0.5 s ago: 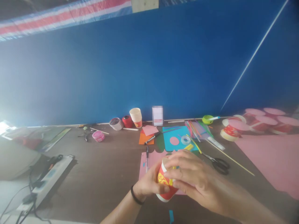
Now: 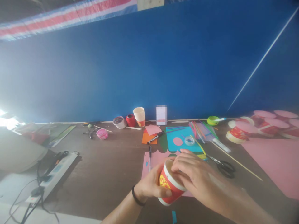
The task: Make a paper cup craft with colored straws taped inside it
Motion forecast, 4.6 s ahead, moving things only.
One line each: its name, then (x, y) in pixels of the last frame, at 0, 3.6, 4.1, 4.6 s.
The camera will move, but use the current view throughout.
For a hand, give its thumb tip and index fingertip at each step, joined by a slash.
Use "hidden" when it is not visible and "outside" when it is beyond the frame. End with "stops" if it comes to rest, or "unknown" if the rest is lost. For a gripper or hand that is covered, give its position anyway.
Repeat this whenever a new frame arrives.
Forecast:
red patterned paper cup: (171, 184) (166, 178) (166, 175) (168, 178)
yellow and blue straws taped together: (201, 157) hidden hidden (192, 154)
left hand: (174, 198)/(181, 163) (184, 192)/(177, 170) (182, 190)/(176, 167) (184, 193)/(176, 169)

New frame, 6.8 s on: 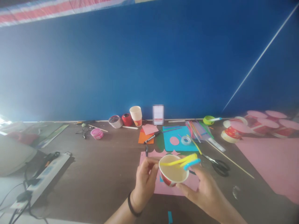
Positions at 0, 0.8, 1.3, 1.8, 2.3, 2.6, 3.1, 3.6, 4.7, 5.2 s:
red patterned paper cup: (173, 171) (172, 175) (169, 172) (168, 172) (169, 174) (170, 176) (170, 171) (169, 170) (166, 166) (170, 170)
yellow and blue straws taped together: (184, 162) (183, 172) (184, 171) (182, 169) (181, 169) (181, 172) (178, 159) (176, 161) (166, 154) (167, 156)
left hand: (157, 166)/(160, 166) (155, 163)/(158, 167) (175, 187)/(167, 161) (173, 185)/(164, 161) (174, 188)/(165, 163) (175, 189)/(167, 165) (178, 185)/(169, 160) (176, 183)/(171, 159) (170, 176)/(166, 156) (149, 157)/(141, 141)
right hand: (178, 179)/(178, 161) (174, 169)/(169, 172) (178, 171)/(174, 165) (178, 170)/(172, 155) (180, 170)/(171, 158) (183, 173)/(165, 167) (177, 162)/(173, 157) (174, 161)/(167, 156) (181, 163)/(179, 170) (184, 163)/(174, 156)

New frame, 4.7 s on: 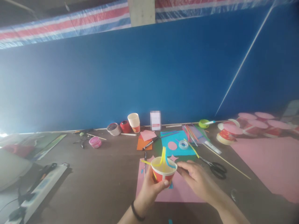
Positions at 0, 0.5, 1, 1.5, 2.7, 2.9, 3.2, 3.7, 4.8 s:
red patterned paper cup: (164, 171) (168, 175) (169, 173) (167, 170) (164, 168) (167, 168) (169, 161) (167, 160) (170, 160)
yellow and blue straws taped together: (164, 159) (165, 161) (163, 159) (164, 156) (162, 153) (163, 154) (169, 150) (169, 150) (171, 151)
left hand: (169, 181)/(164, 161) (147, 163)/(140, 147) (165, 161)/(164, 160) (166, 157)/(166, 158) (167, 156)/(165, 155) (167, 155)/(169, 152) (161, 158)/(163, 153) (160, 157)/(159, 159) (160, 160)/(157, 159)
right hand: (178, 167)/(177, 175) (181, 167)/(172, 161) (180, 167)/(176, 168) (178, 165)/(175, 166) (175, 162)/(170, 162) (177, 160)/(172, 160) (181, 158)/(177, 154) (173, 168)/(174, 155) (170, 162)/(171, 166)

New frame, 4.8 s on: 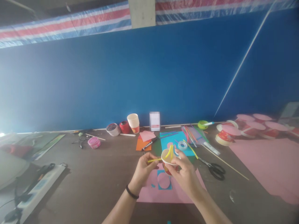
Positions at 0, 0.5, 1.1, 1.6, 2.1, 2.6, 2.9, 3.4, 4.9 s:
red patterned paper cup: (169, 161) (168, 173) (167, 184) (164, 175) (160, 165) stops
yellow and blue straws taped together: (171, 152) (169, 156) (168, 160) (165, 157) (160, 152) (160, 151) (159, 150) (164, 153) (161, 154)
left hand: (159, 161)/(156, 160) (172, 178)/(174, 163) (168, 189)/(174, 175) (167, 180)/(168, 164) (169, 174)/(166, 165) (169, 174)/(165, 164) (164, 173)/(162, 157) (167, 175)/(165, 157) (168, 174)/(166, 162)
right hand: (169, 163)/(170, 167) (172, 157)/(174, 155) (168, 161)/(165, 162) (170, 161)/(170, 162) (176, 151)/(174, 151) (170, 159)/(170, 163) (170, 159)/(170, 164) (170, 152)/(169, 152) (174, 152)/(173, 155)

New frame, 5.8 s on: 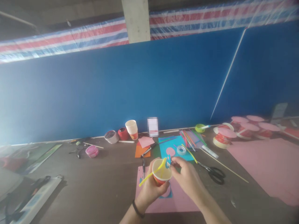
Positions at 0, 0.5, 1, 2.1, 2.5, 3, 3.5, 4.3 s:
red patterned paper cup: (162, 173) (163, 173) (166, 173) (164, 166) (161, 160) (161, 157) (160, 163) (160, 162)
yellow and blue straws taped together: (165, 163) (168, 164) (169, 163) (161, 155) (160, 153) (161, 149) (160, 150) (156, 148)
left hand: (168, 180)/(161, 159) (169, 181)/(161, 161) (169, 183)/(160, 157) (153, 159)/(156, 160) (153, 155)/(156, 156) (155, 151)/(155, 157) (158, 150)/(162, 151) (161, 150)/(161, 152)
right hand: (172, 165)/(169, 161) (171, 163)/(174, 171) (174, 163)/(176, 169) (169, 157)/(172, 164) (166, 156)/(168, 159) (165, 152)/(168, 154) (163, 150)/(166, 156) (167, 153)/(165, 153)

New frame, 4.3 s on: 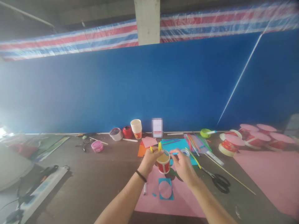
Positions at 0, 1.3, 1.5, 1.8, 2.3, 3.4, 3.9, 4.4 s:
red patterned paper cup: (163, 162) (158, 149) (163, 146) (164, 146) (166, 144) (170, 130) (169, 131) (173, 128)
yellow and blue straws taped together: (160, 148) (157, 139) (162, 137) (165, 137) (165, 138) (171, 124) (168, 124) (175, 122)
left hand: (165, 150)/(165, 152) (158, 140)/(159, 140) (162, 138)/(163, 137) (162, 139)/(160, 134) (166, 149)/(164, 139) (152, 164)/(154, 159) (152, 165)/(154, 160) (153, 165)/(155, 161)
right hand: (171, 154)/(169, 154) (188, 153)/(186, 151) (188, 156)/(186, 155) (185, 159)/(184, 157) (172, 146)/(169, 143) (172, 132)/(173, 130) stops

